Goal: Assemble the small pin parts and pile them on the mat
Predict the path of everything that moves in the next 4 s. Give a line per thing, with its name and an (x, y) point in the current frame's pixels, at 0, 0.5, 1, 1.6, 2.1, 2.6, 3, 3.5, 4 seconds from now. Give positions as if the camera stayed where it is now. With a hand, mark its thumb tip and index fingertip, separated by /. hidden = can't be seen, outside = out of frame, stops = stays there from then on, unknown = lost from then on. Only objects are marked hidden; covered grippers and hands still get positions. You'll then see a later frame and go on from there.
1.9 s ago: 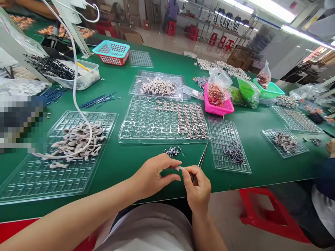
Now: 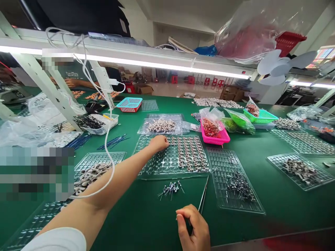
white earbud shell: hidden (168, 168) (164, 197) hidden hidden hidden hidden hidden hidden
small dark pin with thin wire: hidden hidden hidden (185, 182) (177, 202) (174, 211) stops
left hand: (169, 143)/(167, 140) (169, 169)/(165, 172) (165, 197)/(167, 194) (164, 200)/(168, 194) (174, 206)/(170, 212) (173, 206)/(168, 214) (173, 205)/(168, 212) (171, 204)/(166, 208) (169, 206)/(165, 210)
right hand: (181, 215)/(177, 218) (189, 193)/(185, 192) (185, 185)/(181, 182) (187, 187)/(183, 179) (178, 206)/(178, 199) (179, 216)/(176, 212) (179, 217)/(175, 211) (180, 217)/(177, 215) (181, 216)/(179, 215)

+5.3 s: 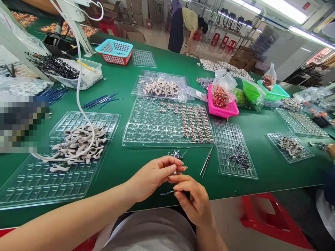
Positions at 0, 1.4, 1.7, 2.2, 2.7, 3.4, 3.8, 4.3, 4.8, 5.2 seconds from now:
white earbud shell: (174, 172) (178, 169) (179, 170) (180, 174) (181, 176) (182, 178) (183, 179) (181, 176) (131, 153) (89, 143)
small dark pin with thin wire: (171, 192) (187, 173) (185, 174) (184, 177) hidden hidden hidden hidden hidden hidden
small black hand tool: (188, 196) (200, 188) (196, 186) (194, 187) (195, 189) hidden hidden (194, 188) (191, 188) (190, 190)
left hand: (181, 164)/(182, 166) (182, 172)/(183, 169) (181, 172)/(182, 168) (178, 173)/(181, 171) (180, 177)/(183, 175) (181, 180)/(184, 178) (180, 180)/(185, 179) (180, 179)/(182, 177) (130, 156)/(130, 152) (100, 147)/(97, 140)
right hand: (177, 194)/(175, 191) (190, 181)/(189, 178) (188, 181)/(186, 180) (186, 180)/(184, 182) (185, 182)/(183, 177) (186, 184)/(184, 179) (185, 184)/(184, 180) (184, 181)/(182, 178) (181, 185)/(181, 174) (181, 187)/(179, 179)

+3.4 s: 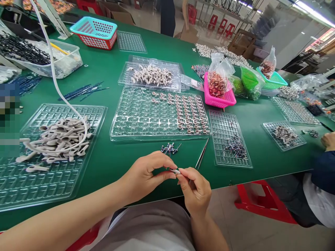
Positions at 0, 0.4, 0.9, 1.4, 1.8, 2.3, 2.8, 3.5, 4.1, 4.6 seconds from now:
white earbud shell: (176, 172) (177, 173) (174, 169) (117, 149) (68, 139) hidden hidden hidden hidden hidden
white earbud shell: hidden hidden hidden hidden hidden (156, 101) (165, 119) (164, 154) (159, 154) hidden
small dark pin with thin wire: hidden hidden hidden hidden hidden hidden hidden hidden (176, 159) (170, 166)
small black hand tool: hidden hidden (189, 181) (185, 181) (184, 183) (185, 183) (196, 177) (190, 171) (185, 167) (185, 171)
left hand: (174, 174)/(178, 171) (174, 174)/(178, 173) (174, 173)/(176, 171) (116, 152)/(117, 148) (81, 143)/(79, 135) (158, 99)/(156, 95) (163, 117)/(159, 120) (166, 151)/(165, 152) (158, 156)/(165, 150) (169, 159)/(166, 165)
right hand: (180, 177)/(178, 173) (179, 178)/(178, 173) (179, 175)/(177, 172) (175, 179)/(175, 167) (175, 180)/(172, 172) (176, 177)/(172, 172) (186, 170)/(182, 167) (176, 149)/(177, 151) (181, 162)/(177, 158) (175, 171)/(170, 168)

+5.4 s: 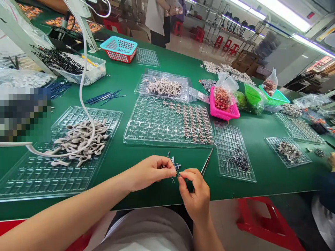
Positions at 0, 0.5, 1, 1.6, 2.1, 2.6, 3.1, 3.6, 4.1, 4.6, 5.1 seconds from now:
white earbud shell: hidden hidden hidden (170, 164) (175, 165) (177, 167) (177, 166) (178, 166) (178, 167) (178, 173) (180, 176)
small dark pin with thin wire: (178, 175) (181, 177) (183, 178) (186, 171) (186, 170) (185, 169) (184, 171) (183, 172) (182, 172) (180, 175) hidden
small black hand tool: (191, 186) (194, 185) (196, 185) (198, 184) (198, 184) (196, 183) (195, 183) (194, 185) (193, 185) stops
left hand: (179, 172)/(172, 178) (181, 175)/(172, 179) (182, 176)/(174, 180) (176, 169)/(179, 167) (180, 167)/(181, 168) (181, 169)/(180, 169) (182, 167)/(176, 167) (181, 167)/(176, 167) (178, 169)/(179, 168) (178, 172)/(179, 170) (180, 174)/(181, 175)
right hand: (182, 180)/(180, 176) (185, 180)/(183, 181) (187, 180)/(185, 183) (190, 177)/(188, 178) (190, 177)/(188, 176) (189, 176)/(187, 175) (188, 177)/(186, 175) (188, 178)/(186, 176) (186, 178)/(184, 179) (182, 179)/(181, 182) (183, 180)/(180, 177)

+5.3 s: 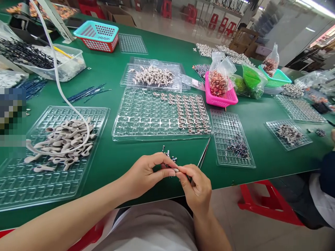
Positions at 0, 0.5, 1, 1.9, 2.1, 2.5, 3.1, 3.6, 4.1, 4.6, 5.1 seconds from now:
white earbud shell: hidden hidden hidden (152, 95) (157, 96) (162, 95) (168, 146) (162, 151) hidden hidden hidden
small dark pin with thin wire: hidden hidden hidden hidden hidden hidden hidden (165, 167) (176, 164) (177, 169) (178, 172)
left hand: (176, 170)/(177, 170) (176, 175)/(179, 173) (174, 170)/(174, 168) (155, 93)/(153, 89) (158, 93)/(156, 89) (163, 95)/(159, 93) (169, 149)/(171, 148) (162, 149)/(160, 146) (167, 162)/(171, 163) (179, 170)/(179, 171) (177, 173)/(173, 178)

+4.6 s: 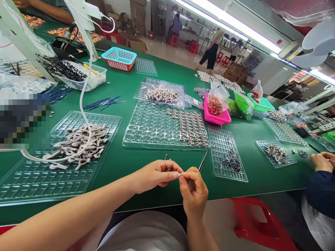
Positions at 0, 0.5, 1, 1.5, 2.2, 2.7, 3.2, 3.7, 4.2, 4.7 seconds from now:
white earbud shell: hidden hidden (166, 175) (164, 170) (166, 167) (168, 167) (168, 171) (170, 165) (175, 168) (174, 169)
left hand: (183, 174)/(181, 177) (179, 178)/(175, 183) (177, 179)/(174, 183) (179, 178)/(174, 183) (181, 175)/(173, 179) (182, 176)/(174, 178) (182, 179)/(175, 181) (176, 168)/(177, 169) (178, 173)/(182, 172) (176, 172)/(178, 171)
right hand: (182, 178)/(181, 178) (184, 181)/(182, 178) (181, 183)/(179, 181) (183, 183)/(181, 178) (184, 181)/(182, 180) (186, 181)/(185, 180) (186, 181)/(184, 181) (189, 179)/(188, 179) (188, 179)/(186, 177) (186, 179)/(184, 177)

